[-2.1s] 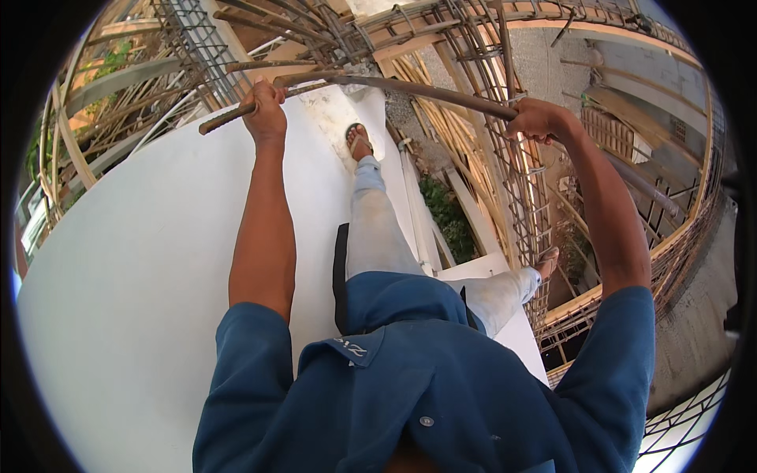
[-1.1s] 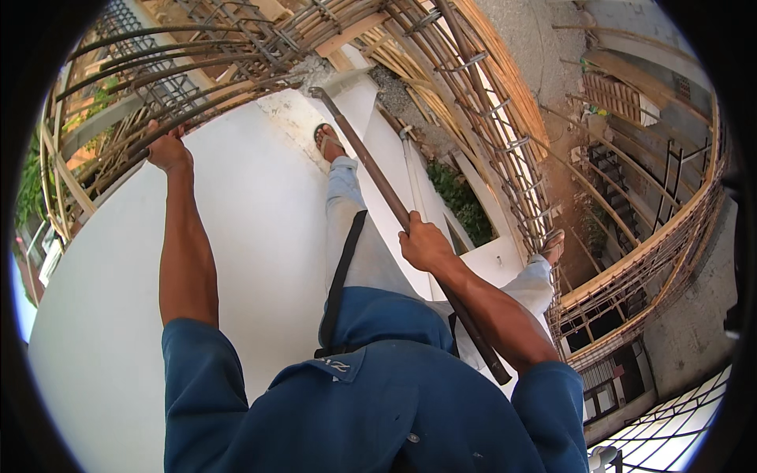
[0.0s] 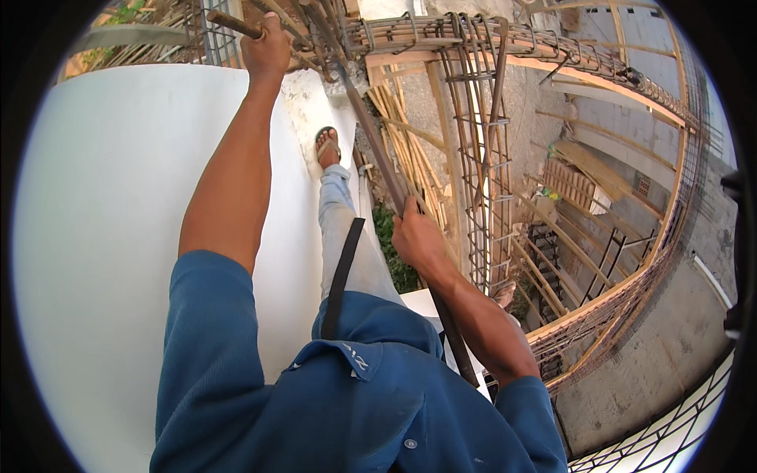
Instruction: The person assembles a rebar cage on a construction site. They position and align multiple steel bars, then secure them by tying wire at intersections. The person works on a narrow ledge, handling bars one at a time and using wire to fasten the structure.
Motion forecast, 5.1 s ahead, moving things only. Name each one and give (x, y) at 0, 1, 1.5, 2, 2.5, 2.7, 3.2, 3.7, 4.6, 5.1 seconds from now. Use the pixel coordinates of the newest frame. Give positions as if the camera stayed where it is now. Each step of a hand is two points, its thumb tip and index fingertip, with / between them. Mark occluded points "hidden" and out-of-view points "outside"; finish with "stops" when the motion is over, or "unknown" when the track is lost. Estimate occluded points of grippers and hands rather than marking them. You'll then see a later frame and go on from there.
long steel rebar bending lever: (397, 199) (381, 178) (381, 170) (375, 163) (379, 162) (369, 171) (358, 164) (360, 162) (349, 114) (349, 114)
ribbed steel rebar rod: (267, 38) (256, 38) (262, 38) (257, 39) (267, 40) (269, 40) (265, 41) (272, 44) (281, 58) (290, 68)
left hand: (273, 16)/(285, 34) (243, 21)/(249, 41) (261, 17)/(265, 41) (252, 20)/(259, 42) (267, 25)/(278, 44) (269, 23)/(278, 43) (266, 15)/(276, 44) (277, 17)/(286, 46) (282, 28)/(291, 56) (286, 49)/(303, 72)
right hand: (398, 220)/(412, 205) (392, 226)/(402, 207) (397, 220)/(405, 200) (393, 218)/(401, 199) (391, 211)/(398, 219) (378, 224)/(383, 228) (367, 218)/(372, 222) (353, 208)/(376, 199) (300, 65)/outside (324, 5)/(319, 19)

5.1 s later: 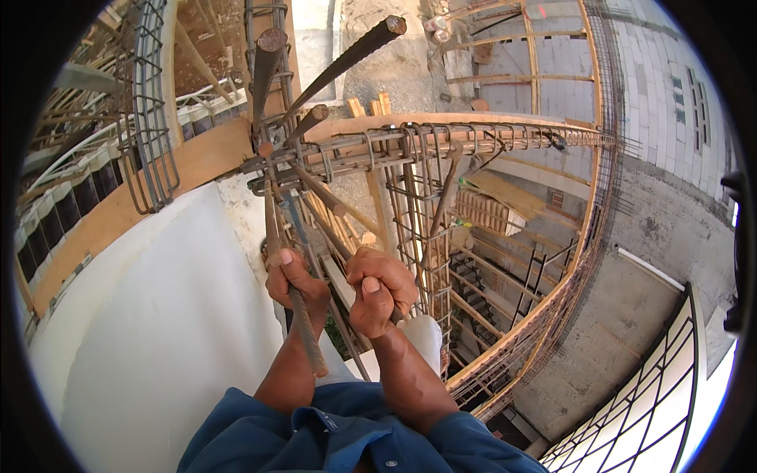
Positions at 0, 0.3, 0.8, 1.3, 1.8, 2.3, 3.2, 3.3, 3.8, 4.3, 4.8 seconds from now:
long steel rebar bending lever: (335, 310) (335, 310) (335, 310) (335, 310) (335, 310) (335, 310) (335, 310) (335, 310) (331, 314) (330, 312) (321, 316)
ribbed steel rebar rod: (287, 274) (290, 281) (292, 281) (289, 279) (280, 266) (272, 269) (262, 248) (259, 242) (307, 304) (302, 299) (315, 305)
ribbed steel rebar rod: (373, 284) (372, 286) (375, 285) (351, 289) (361, 292) (383, 293) (342, 274) (338, 283) (330, 288) (328, 279) (334, 288)
left hand: (278, 252)/(299, 274) (281, 253)/(298, 274) (284, 255)/(300, 266) (282, 252)/(296, 266) (272, 249)/(285, 265) (265, 247)/(282, 265) (269, 227)/(280, 227) (273, 227)/(272, 222) (345, 326)/(330, 332) (342, 326)/(341, 331) (334, 335)/(334, 339)
right hand: (365, 278)/(346, 271) (364, 279)/(348, 281) (367, 287)/(357, 291) (335, 308)/(337, 312) (350, 349)/(370, 318) (368, 337)/(384, 315) (314, 322)/(243, 303) (321, 331)/(230, 325) (289, 332)/(296, 310) (297, 311)/(283, 312) (298, 326)/(300, 315)

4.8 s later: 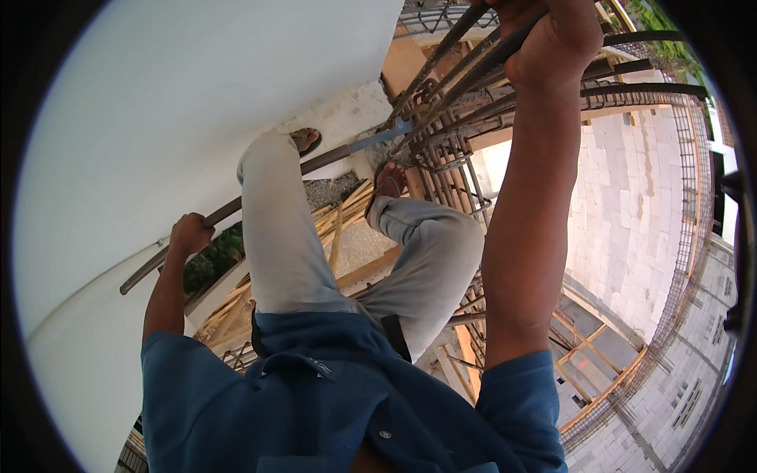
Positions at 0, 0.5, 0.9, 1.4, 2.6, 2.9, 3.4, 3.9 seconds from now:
long steel rebar bending lever: (234, 207) (219, 219) (224, 216) (207, 225) (286, 193) (289, 207) (294, 192) (255, 213)
ribbed steel rebar rod: (464, 24) (450, 55) (444, 53) (459, 33) (429, 47) (437, 36) (454, 12) outside
ribbed steel rebar rod: (491, 59) (459, 69) (462, 63) (473, 69) (450, 81) (451, 82) (470, 53) (532, 25)
left hand: (210, 231)/(203, 232) (210, 237)/(202, 238) (217, 233)/(208, 234) (194, 246)/(188, 248) (266, 215)/(257, 218) (269, 220)/(262, 223) (273, 218)/(262, 212) (488, 93)/(464, 40)
right hand: outside outside outside outside outside/(572, 26) unknown

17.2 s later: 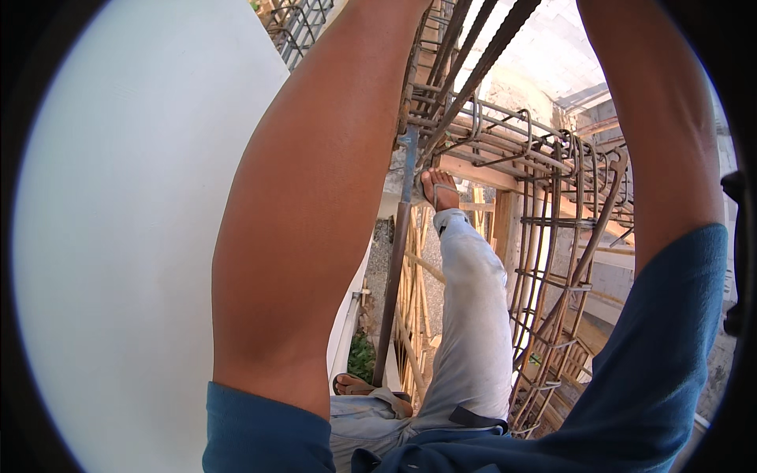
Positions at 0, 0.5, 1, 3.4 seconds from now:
long steel rebar bending lever: (395, 266) (395, 266) (395, 266) (381, 258)
ribbed steel rebar rod: hidden hidden outside (209, 158)
left hand: outside outside outside (382, 258)/(371, 276)

